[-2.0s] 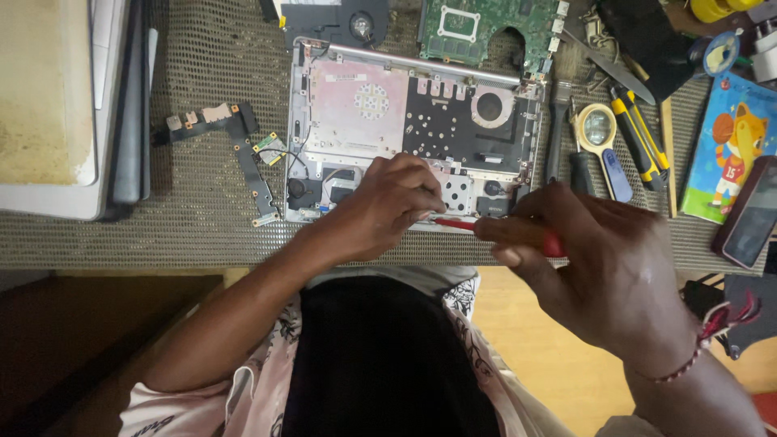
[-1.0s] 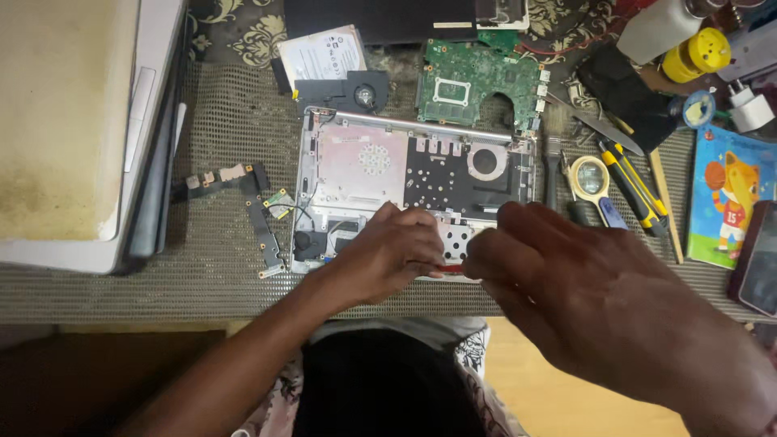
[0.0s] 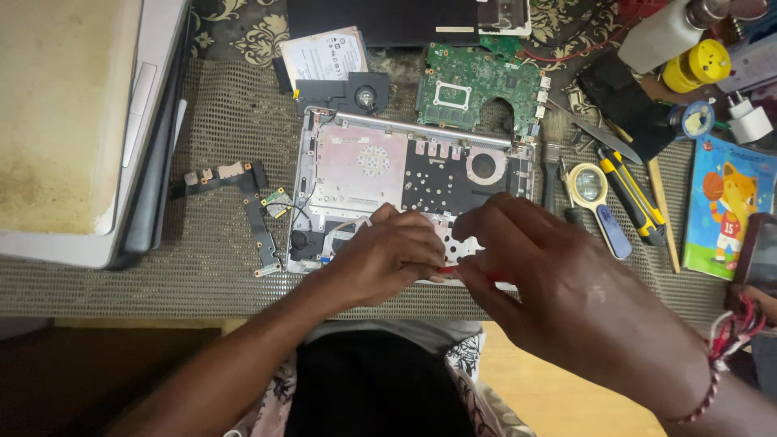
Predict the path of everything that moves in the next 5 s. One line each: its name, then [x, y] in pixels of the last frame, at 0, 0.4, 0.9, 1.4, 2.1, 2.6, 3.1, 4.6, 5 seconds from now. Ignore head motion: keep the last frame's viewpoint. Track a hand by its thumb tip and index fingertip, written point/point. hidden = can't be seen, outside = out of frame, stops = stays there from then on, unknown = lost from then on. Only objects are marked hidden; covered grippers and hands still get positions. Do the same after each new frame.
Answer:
red screwdriver with amber handle: [464, 272] hidden hidden hidden [467, 262] [469, 263] [495, 252] [478, 269] [371, 276]
left hand: [436, 272]/[443, 274] [446, 289]/[440, 279] [444, 275]/[449, 274] [445, 285]/[442, 275] [379, 296]/[427, 278] [367, 296]/[426, 277] [371, 297]/[426, 276] [337, 284]/[345, 248] [325, 266]/[335, 229]
right hand: [462, 270]/[468, 247] [449, 271]/[474, 263] [454, 269]/[469, 269] [451, 272]/[470, 268] [464, 260]/[484, 263] [469, 260]/[483, 260] [492, 261]/[496, 258] [475, 281]/[493, 254] [370, 287]/[368, 275]

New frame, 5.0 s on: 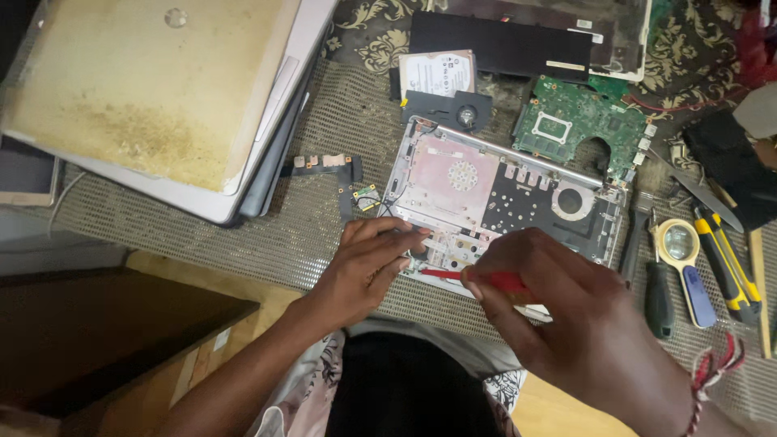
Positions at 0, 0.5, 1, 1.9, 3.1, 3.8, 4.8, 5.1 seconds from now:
red screwdriver with amber handle: [481, 278] [478, 271] [478, 271] [478, 271] [454, 258] [433, 264] hidden hidden
left hand: [408, 263]/[426, 230] [410, 268]/[427, 245] [405, 267]/[427, 246] [406, 265]/[427, 236] [409, 273]/[428, 254] [422, 268]/[433, 265] [426, 267]/[430, 276] [416, 263]/[416, 274]
right hand: [477, 288]/[478, 276] [470, 276]/[483, 265] [471, 277]/[484, 265] [472, 275]/[482, 267] [444, 252]/[466, 241] [436, 257]/[472, 260] [424, 282]/[424, 260] [500, 328]/[384, 268]

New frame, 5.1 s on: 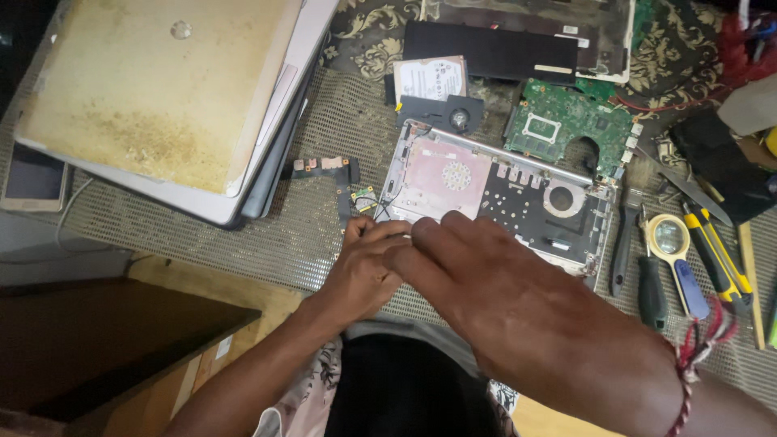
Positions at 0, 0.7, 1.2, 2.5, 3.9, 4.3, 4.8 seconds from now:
left hand: [412, 260]/[413, 271] [423, 269]/[424, 263] [405, 264]/[415, 267] [413, 235]/[402, 239] [430, 267]/[438, 263] [426, 268]/[435, 264] [419, 267]/[432, 256]
right hand: [491, 315]/[378, 259] [425, 275]/[413, 256] [400, 263]/[393, 245] [436, 266]/[444, 247] [413, 250]/[430, 238] [423, 255]/[429, 240] [428, 260]/[431, 241]

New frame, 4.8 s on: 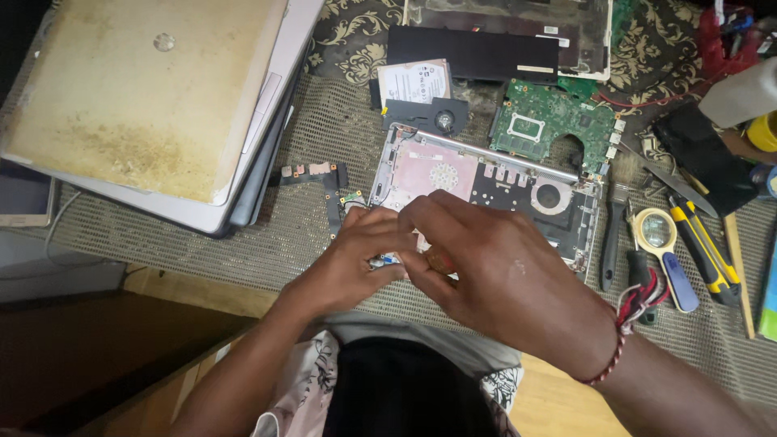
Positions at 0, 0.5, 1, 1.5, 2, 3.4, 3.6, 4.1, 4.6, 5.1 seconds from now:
red screwdriver with amber handle: [433, 260] [435, 260] [435, 261] [448, 256] [477, 252] [636, 275] [633, 271] [621, 269] [607, 265] [615, 267]
left hand: [407, 270]/[419, 258] [401, 268]/[425, 270] [405, 265]/[416, 273] [393, 292]/[408, 267] [399, 299]/[407, 270] [398, 283]/[409, 255] [416, 277]/[425, 245] [492, 218]/[479, 222] [502, 216]/[477, 236] [488, 227]/[490, 228]
right hand: [410, 262]/[412, 243] [406, 265]/[412, 243] [405, 266]/[422, 251] [412, 256]/[425, 234] [458, 234]/[471, 222] [665, 298]/[676, 303] [646, 298]/[666, 302] [633, 293]/[658, 295] [621, 287]/[644, 289] [649, 288]/[686, 283]

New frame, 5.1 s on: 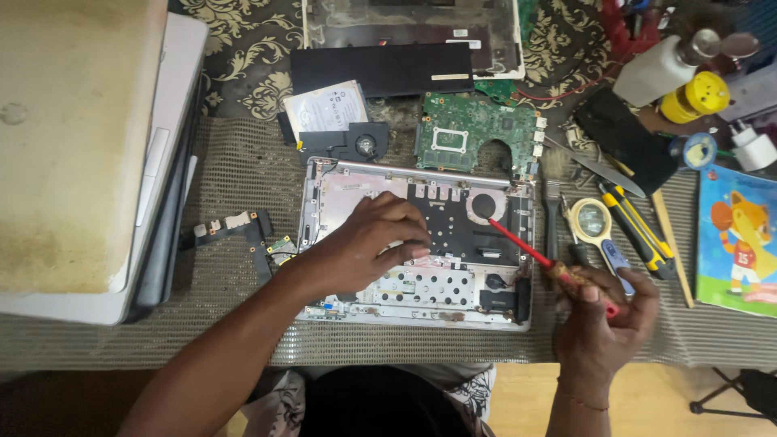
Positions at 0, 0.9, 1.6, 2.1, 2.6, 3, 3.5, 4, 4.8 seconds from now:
red screwdriver with amber handle: [556, 269] [460, 262] [455, 254] [455, 256] [457, 248] [454, 246] [452, 257] [436, 266] [442, 262]
left hand: [423, 256]/[427, 255] [424, 265]/[436, 261] [405, 242]/[417, 233] [408, 248]/[417, 240] [410, 250]/[420, 241] [412, 252]/[420, 244] [421, 266]/[440, 255] [422, 276]/[431, 267] [441, 283]/[441, 267]
right hand: [588, 289]/[622, 276] [460, 255]/[478, 229] [460, 246]/[480, 222] [456, 248]/[475, 228] [461, 228]/[478, 220] [458, 226]/[471, 223] [452, 246]/[466, 240] [443, 243]/[462, 239] [423, 273]/[416, 250]

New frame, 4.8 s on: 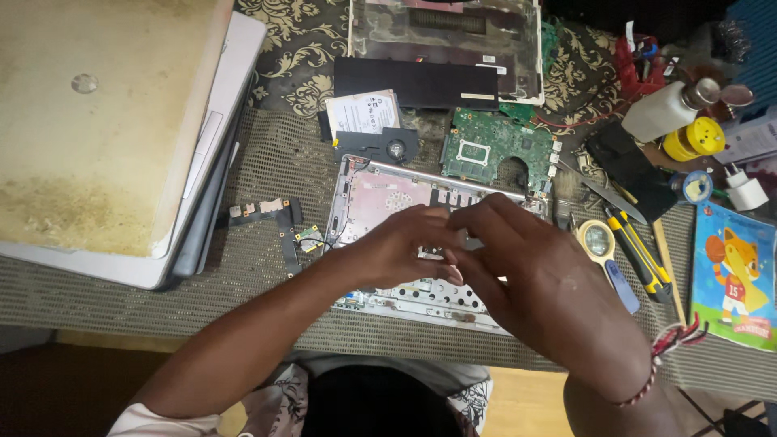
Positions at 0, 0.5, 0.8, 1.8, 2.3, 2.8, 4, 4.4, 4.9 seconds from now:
red screwdriver with amber handle: [475, 252] [480, 248] [483, 253] [487, 256] [478, 251] [493, 258] [565, 266] [561, 263] [558, 263]
left hand: [460, 281]/[462, 266] [452, 280]/[468, 263] [454, 280]/[460, 268] [452, 275]/[464, 262] [452, 276]/[457, 267] [438, 270]/[444, 268] [459, 272]/[459, 278] [496, 268]/[511, 265] [498, 275]/[516, 273]
right hand: [457, 260]/[453, 238] [449, 247]/[453, 225] [447, 250]/[459, 226] [465, 263]/[487, 222] [462, 263]/[474, 245] [484, 259]/[509, 221] [573, 264]/[608, 232] [565, 260]/[603, 229] [561, 259]/[594, 229]

